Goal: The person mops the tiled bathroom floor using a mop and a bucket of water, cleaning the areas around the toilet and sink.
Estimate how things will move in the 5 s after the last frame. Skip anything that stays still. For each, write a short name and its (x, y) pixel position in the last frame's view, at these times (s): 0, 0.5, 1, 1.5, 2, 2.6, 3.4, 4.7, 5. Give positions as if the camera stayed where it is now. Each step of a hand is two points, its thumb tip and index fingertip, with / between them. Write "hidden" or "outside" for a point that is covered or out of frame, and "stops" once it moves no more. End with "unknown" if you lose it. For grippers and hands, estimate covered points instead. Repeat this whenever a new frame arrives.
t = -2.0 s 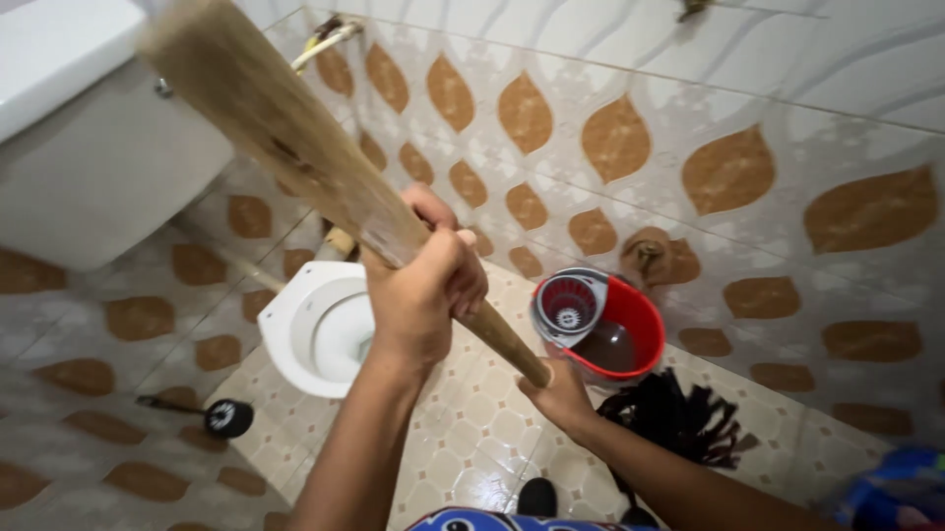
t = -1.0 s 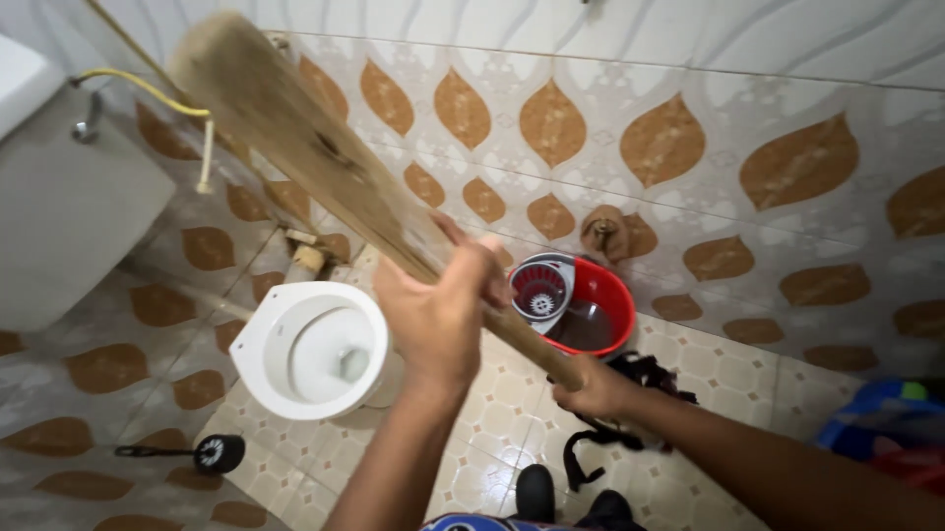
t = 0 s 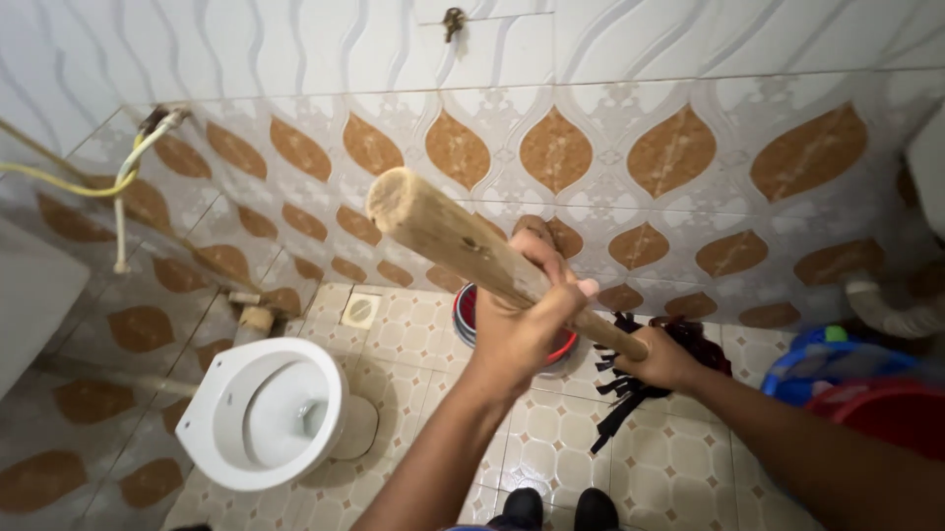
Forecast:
wooden-handled mop with black strips: (605, 333) (576, 338) (453, 322) (418, 336) (435, 370) (580, 354) (561, 303) (453, 351) (542, 332)
left hand: (588, 282)/(556, 280) (538, 254)/(512, 247) (381, 213)/(349, 222) (325, 183)/(307, 198) (344, 249)/(332, 253) (555, 329)/(526, 328) (501, 207)/(493, 231) (345, 276)/(341, 291) (481, 298)/(469, 299)
right hand: (619, 363)/(634, 364) (600, 388)/(612, 395) (485, 367)/(491, 367) (455, 392)/(469, 385) (489, 431)/(507, 425) (599, 380)/(600, 375) (588, 339)/(595, 332) (525, 391)/(517, 378) (605, 357)/(601, 354)

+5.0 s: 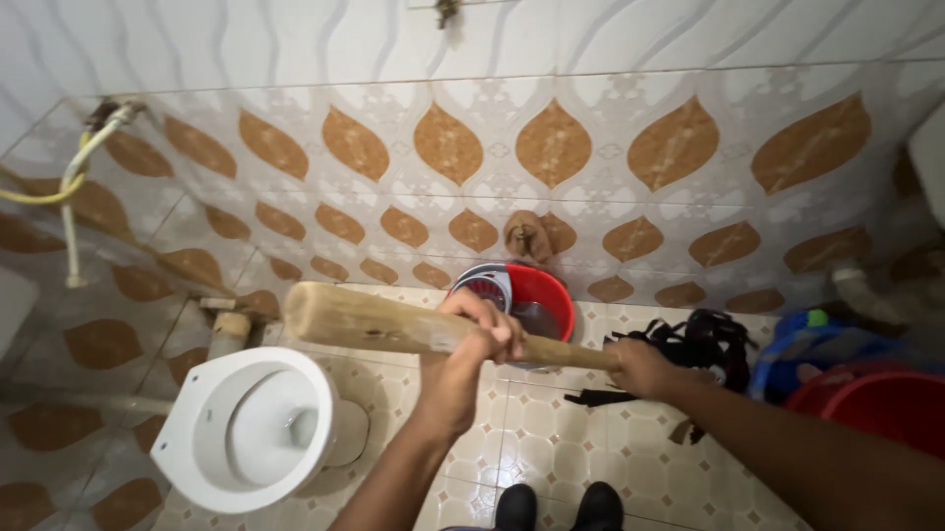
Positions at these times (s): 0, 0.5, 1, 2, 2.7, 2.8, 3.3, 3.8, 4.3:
wooden-handled mop with black strips: (554, 353) (573, 335) (542, 349) (722, 439) (821, 449) (827, 453) (805, 410) (754, 416) (693, 363)
left hand: (500, 332)/(486, 332) (507, 280)/(495, 299) (460, 273)/(452, 286) (686, 385)/(671, 370) (795, 380)/(790, 366) (797, 377)/(793, 368) (802, 319)/(785, 322) (759, 321)/(725, 331) (695, 258)/(659, 272)
right hand: (613, 371)/(610, 368) (613, 356)/(617, 353) (587, 381)/(598, 383) (758, 478)/(767, 489) (827, 498)/(847, 504) (828, 500)/(846, 509) (796, 456)/(812, 463) (756, 469)/(771, 479) (694, 406)/(702, 419)

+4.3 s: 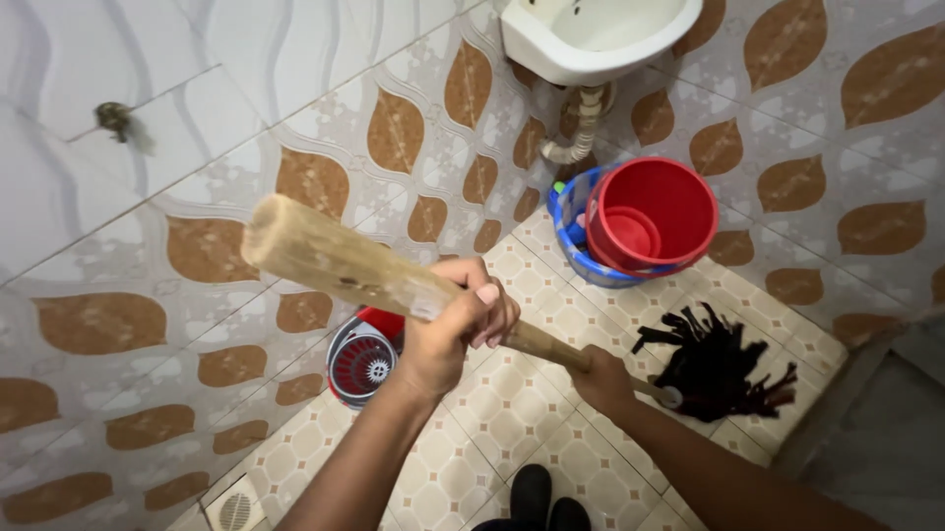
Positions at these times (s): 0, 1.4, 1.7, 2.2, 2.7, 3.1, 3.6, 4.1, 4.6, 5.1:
wooden-handled mop with black strips: (543, 345) (461, 365) (546, 337) (649, 309) (656, 225) (621, 194) (549, 153) (516, 152) (558, 171) (670, 191)
left hand: (487, 290)/(471, 318) (339, 295)/(342, 319) (486, 295)/(476, 308) (607, 275)/(601, 281) (627, 135)/(620, 152) (593, 72)/(585, 93) (516, 7)/(504, 25) outside (497, 57)/(492, 64) (633, 114)/(626, 106)
right hand: (566, 364)/(577, 368) (513, 390)/(521, 387) (588, 358)/(587, 349) (669, 327)/(671, 319) (656, 260)/(670, 261) (623, 234)/(647, 248) (556, 201)/(567, 203) (532, 212)/(546, 222) (598, 237)/(605, 244) (682, 241)/(693, 235)

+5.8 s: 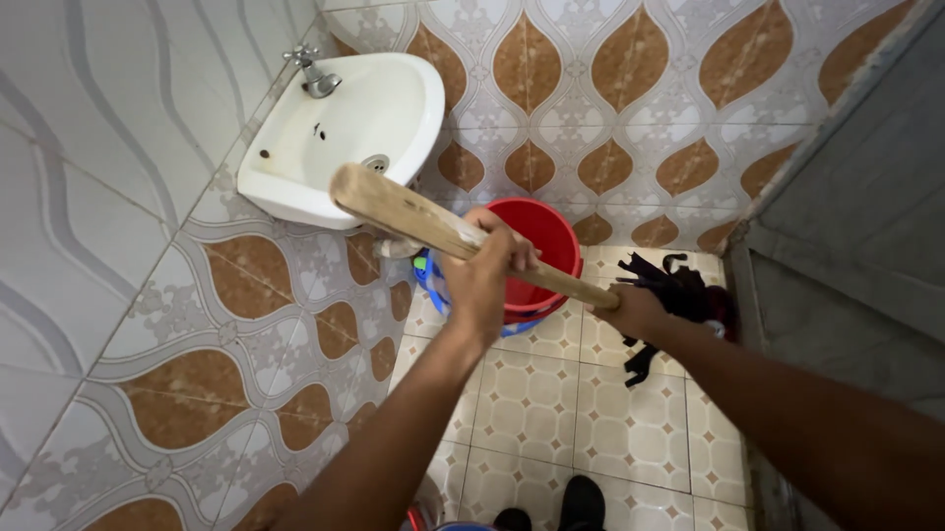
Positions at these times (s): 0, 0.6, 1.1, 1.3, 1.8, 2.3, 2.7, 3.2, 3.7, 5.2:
wooden-handled mop with black strips: (569, 286) (556, 309) (515, 299) (500, 286) (460, 320) (454, 360) (506, 377) (496, 388) (405, 354) (299, 479)
left hand: (507, 230)/(507, 242) (487, 233)/(485, 257) (445, 198)/(428, 234) (426, 177)/(404, 222) (398, 193)/(387, 220) (315, 230)/(339, 274) (396, 251)/(409, 284) (431, 257)/(424, 286) (269, 242)/(257, 281) (135, 460)/(146, 498)
right hand: (589, 312)/(605, 309) (579, 340)/(601, 346) (531, 329)/(551, 339) (519, 313)/(534, 313) (468, 336)/(483, 334) (494, 398)/(511, 396) (547, 421)/(561, 426) (534, 446)/(543, 460) (456, 386)/(462, 402) (336, 485)/(345, 483)

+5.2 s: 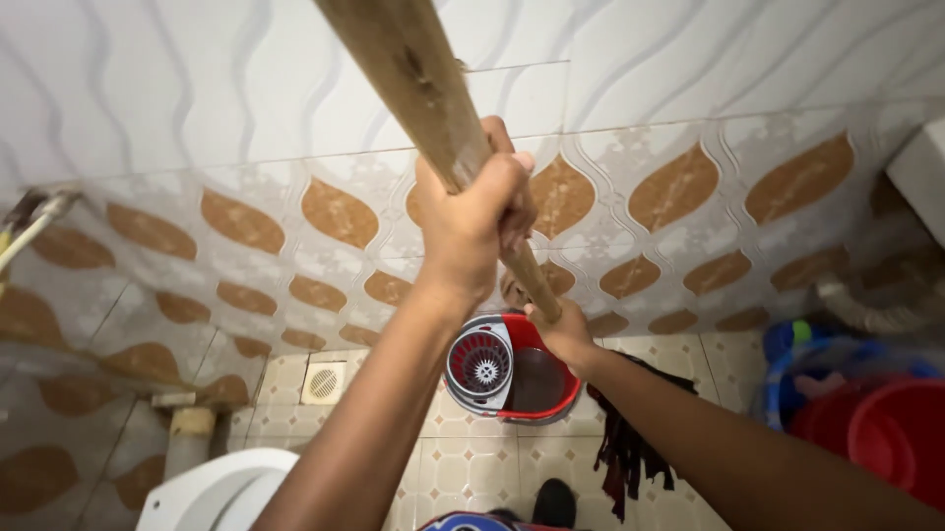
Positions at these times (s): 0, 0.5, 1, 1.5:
wooden-handled mop with black strips: (530, 277) (533, 404) outside outside
left hand: (521, 159)/(501, 187) (475, 296)/(481, 347) outside outside
right hand: (527, 306)/(531, 312) (513, 395)/(509, 381) (453, 530)/(451, 520) outside

